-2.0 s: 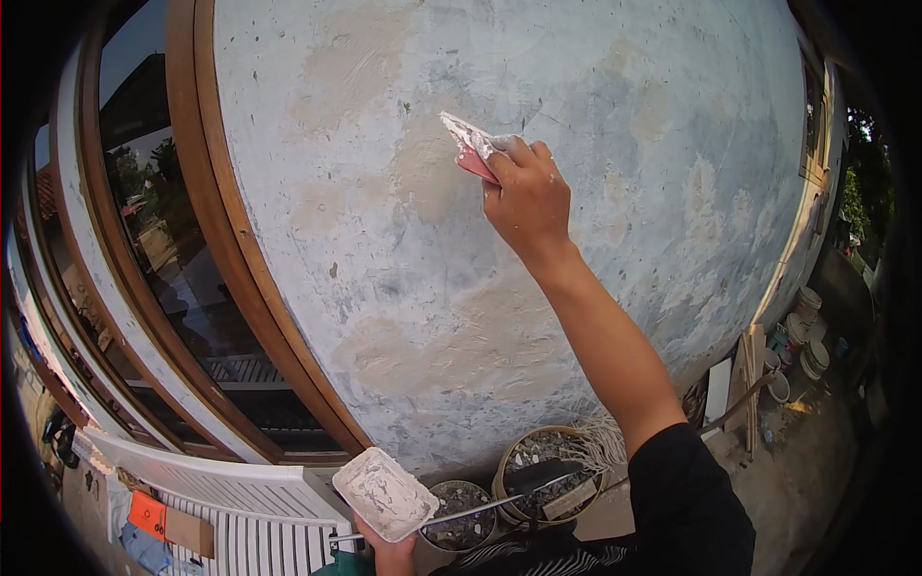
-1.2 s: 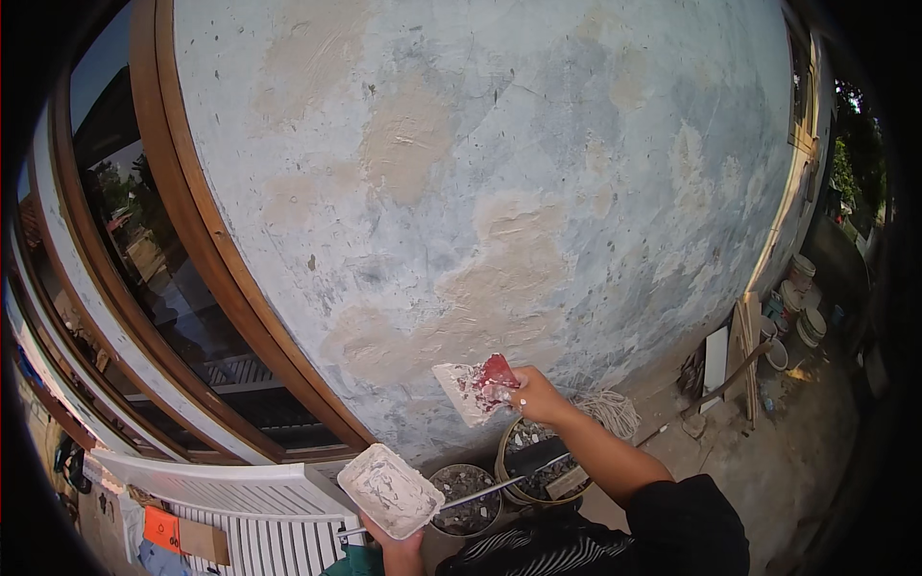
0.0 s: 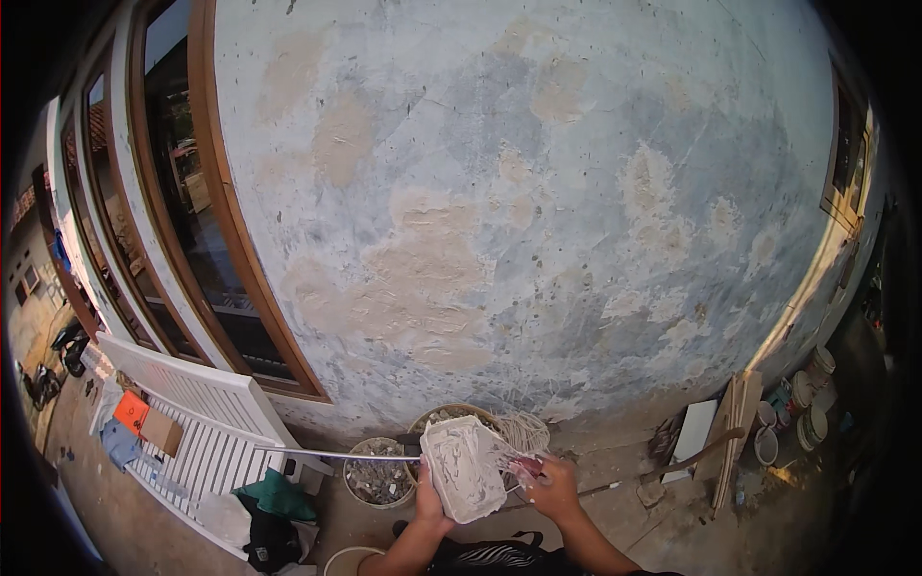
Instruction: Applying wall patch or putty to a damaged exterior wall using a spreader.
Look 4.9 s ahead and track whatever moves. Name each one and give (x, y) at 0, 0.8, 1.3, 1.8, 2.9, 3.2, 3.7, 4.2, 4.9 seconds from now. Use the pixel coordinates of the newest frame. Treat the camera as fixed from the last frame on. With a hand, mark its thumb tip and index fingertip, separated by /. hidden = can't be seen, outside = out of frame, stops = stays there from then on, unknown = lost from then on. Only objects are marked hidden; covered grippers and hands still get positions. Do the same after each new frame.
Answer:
red putty spreader: (511, 461) (510, 482) (519, 466) (522, 447) (534, 409) (587, 288) (560, 80) (530, 75) (583, 51)
white rectangular putty tub: (462, 468) (456, 458) (463, 454) (459, 452) (450, 442) (429, 432) (388, 398) (374, 394) (367, 399)
left hand: (421, 456)/(452, 445) (412, 454)/(443, 434) (417, 451)/(450, 429) (411, 450)/(444, 426) (398, 442)/(429, 414) (380, 429)/(412, 404) (344, 395)/(371, 371) (331, 393)/(359, 370) (336, 393)/(362, 377)
right hand: (515, 472)/(518, 462) (510, 492)/(512, 483) (526, 477)/(525, 469) (526, 461)/(525, 455) (545, 422)/(541, 412) (593, 304)/(591, 292) (574, 104)/(575, 99) (544, 99)/(542, 83) (600, 63)/(600, 57)

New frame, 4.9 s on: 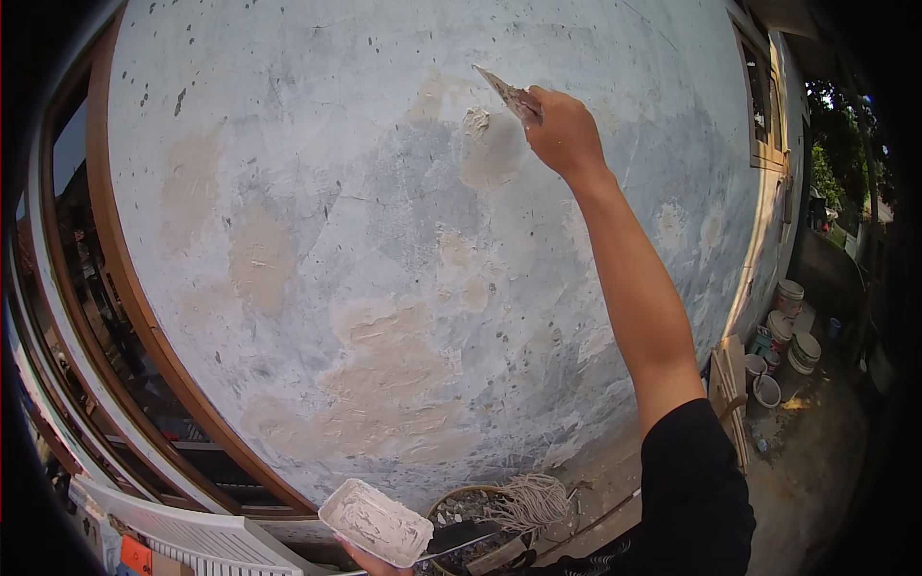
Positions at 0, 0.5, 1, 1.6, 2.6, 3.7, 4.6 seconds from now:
red putty spreader: (510, 96) (482, 128) (515, 120) (447, 437) (436, 523) (514, 524) (532, 489)
white rectangular putty tub: (376, 523) (376, 522) (385, 521) (396, 521) (401, 538) (462, 538) (500, 528)
right hand: (530, 106)/(529, 99) (518, 142)/(497, 135) (540, 122)/(521, 100) (457, 443)/(458, 434) (436, 525)/(435, 517) (515, 520)/(516, 510) (540, 487)/(537, 476)

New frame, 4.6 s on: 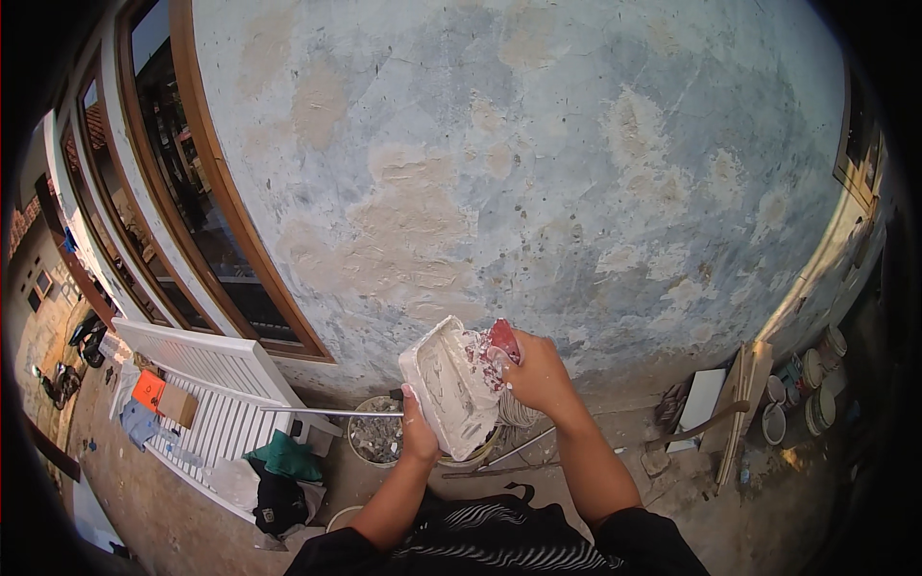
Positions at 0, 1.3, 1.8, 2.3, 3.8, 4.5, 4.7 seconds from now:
red putty spreader: (488, 353) (508, 355) (493, 360) (504, 353) (468, 378) (450, 382) (447, 391)
white rectangular putty tub: (451, 387) (463, 396) (459, 393) (463, 397) stops
left hand: (398, 385)/(431, 366) (413, 386)/(448, 371) (408, 376)/(447, 364) (411, 381)/(451, 367) (430, 377)/(468, 374) (433, 376)/(476, 382) (423, 371)/(465, 372)
right hand: (495, 353)/(499, 343) (518, 352)/(515, 338) (500, 362)/(500, 347) (513, 347)/(512, 333) (491, 385)/(478, 374) (471, 401)/(462, 394) (467, 415)/(452, 411)

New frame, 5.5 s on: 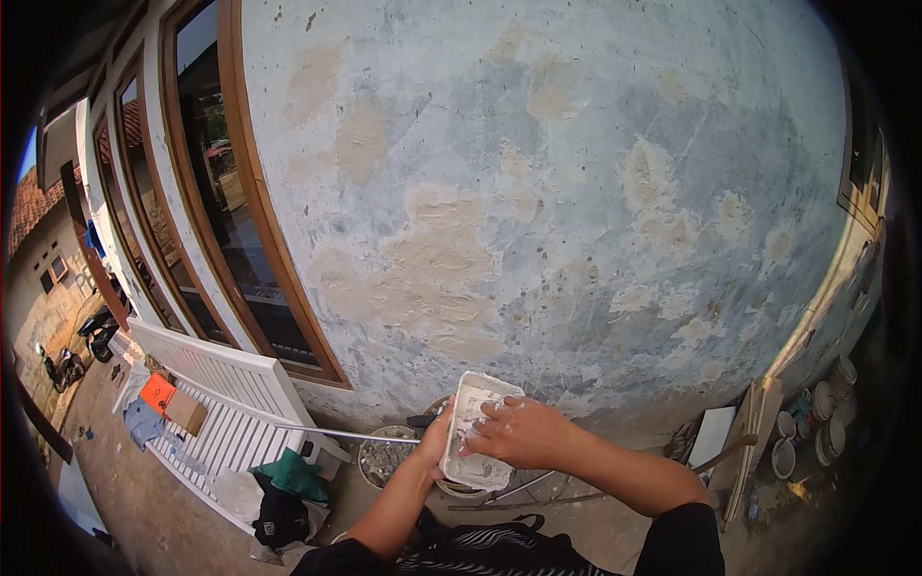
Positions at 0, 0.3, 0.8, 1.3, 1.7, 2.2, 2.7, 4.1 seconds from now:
red putty spreader: (474, 425) (481, 438) (494, 413) (494, 434) (496, 446) (523, 417) (547, 417) (525, 453)
white rectangular putty tub: (481, 432) (490, 441) (490, 435) (496, 445) (494, 454) (493, 425) (510, 435) (505, 449)
left hand: (449, 397)/(485, 402) (466, 404)/(500, 417) (456, 398)/(498, 402) (469, 407)/(503, 416) (480, 420)/(507, 430) (451, 396)/(494, 391) (471, 399)/(513, 400) (475, 415)/(514, 420)
right hand: (488, 450)/(480, 444) (478, 482)/(472, 472) (521, 436)/(503, 430) (506, 459)/(493, 451) (515, 466)/(497, 461) (548, 424)/(545, 409) (551, 413)/(559, 402) (527, 453)/(539, 442)

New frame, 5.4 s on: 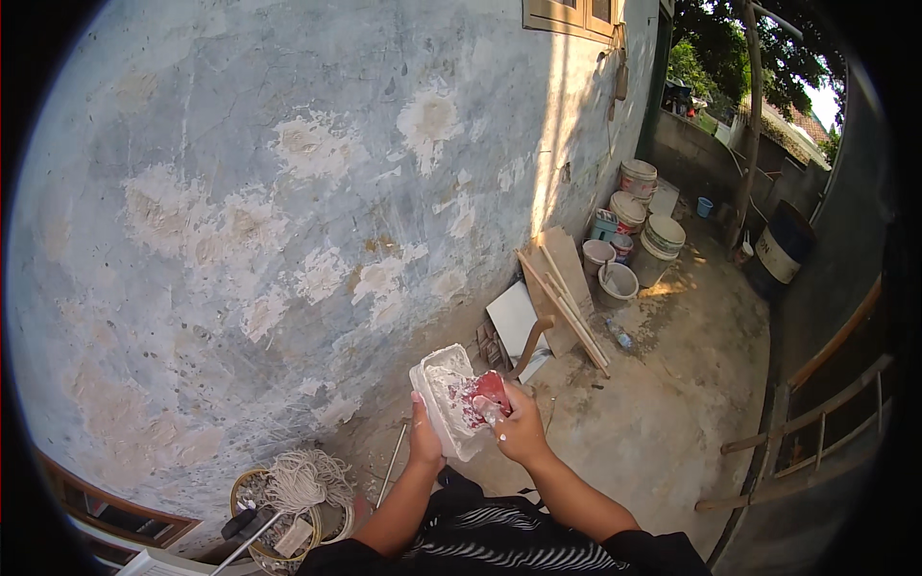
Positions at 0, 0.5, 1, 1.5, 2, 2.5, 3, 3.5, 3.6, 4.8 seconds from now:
red putty spreader: (477, 400) (467, 279) (412, 210) (388, 208) (406, 202) (398, 203) (409, 208) (416, 209) (417, 209) (407, 213)
white rectangular putty tub: (452, 402) (399, 346) (339, 357) (327, 366) (329, 365) (328, 370) (324, 376) stops
left hand: (407, 394)/(438, 380) (358, 341)/(388, 325) (303, 363)/(321, 342) (291, 374)/(307, 352) (292, 371)/(311, 349) (291, 377)/(309, 355) (288, 384)/(304, 361) stops
right hand: (481, 399)/(481, 394) (482, 276)/(476, 271) (417, 222)/(417, 215) (391, 233)/(392, 223) (407, 223)/(404, 209) (396, 229)/(394, 217) (415, 220)/(415, 214) (417, 224)/(417, 220) stops

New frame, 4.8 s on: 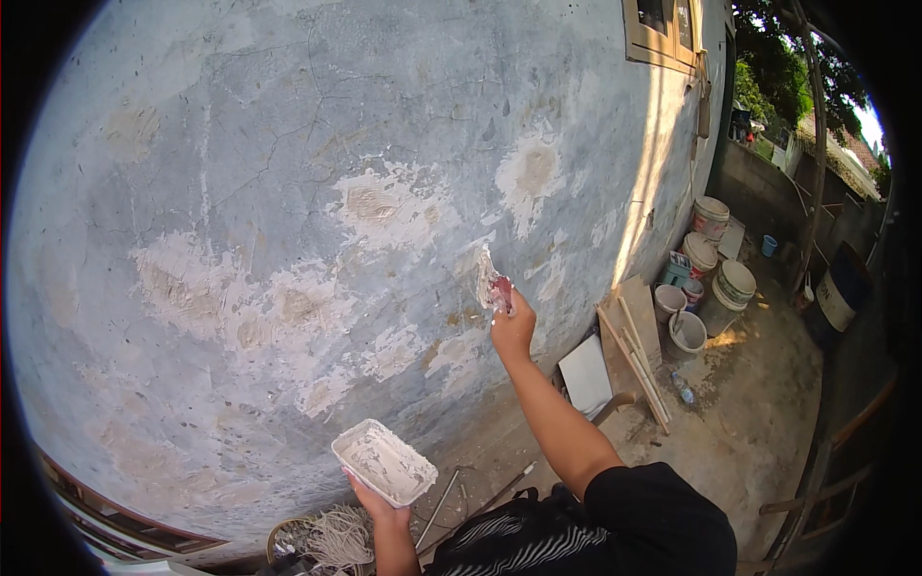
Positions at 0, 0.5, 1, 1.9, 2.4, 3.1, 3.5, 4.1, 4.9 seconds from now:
red putty spreader: (491, 284) (462, 297) (458, 302) (481, 302) (488, 306) (493, 297) (496, 298) (497, 295) (477, 314)
white rectangular putty tub: (385, 462) (384, 464) (385, 464) (382, 466) (384, 461) (396, 453) (417, 439) (430, 436) (427, 430)
left hand: (343, 468)/(362, 443) (343, 469)/(362, 444) (343, 469)/(362, 445) (340, 472)/(360, 448) (343, 467)/(364, 442) (354, 460)/(374, 434) (380, 446)/(396, 416) (394, 445)/(406, 414) (391, 441)/(403, 409)
right hand: (498, 296)/(500, 294) (469, 315)/(469, 310) (470, 321)/(469, 315) (493, 310)/(495, 298) (492, 307)/(493, 297) (506, 298)/(505, 288) (504, 296)/(504, 284) (505, 297)/(505, 285) (488, 319)/(491, 308)

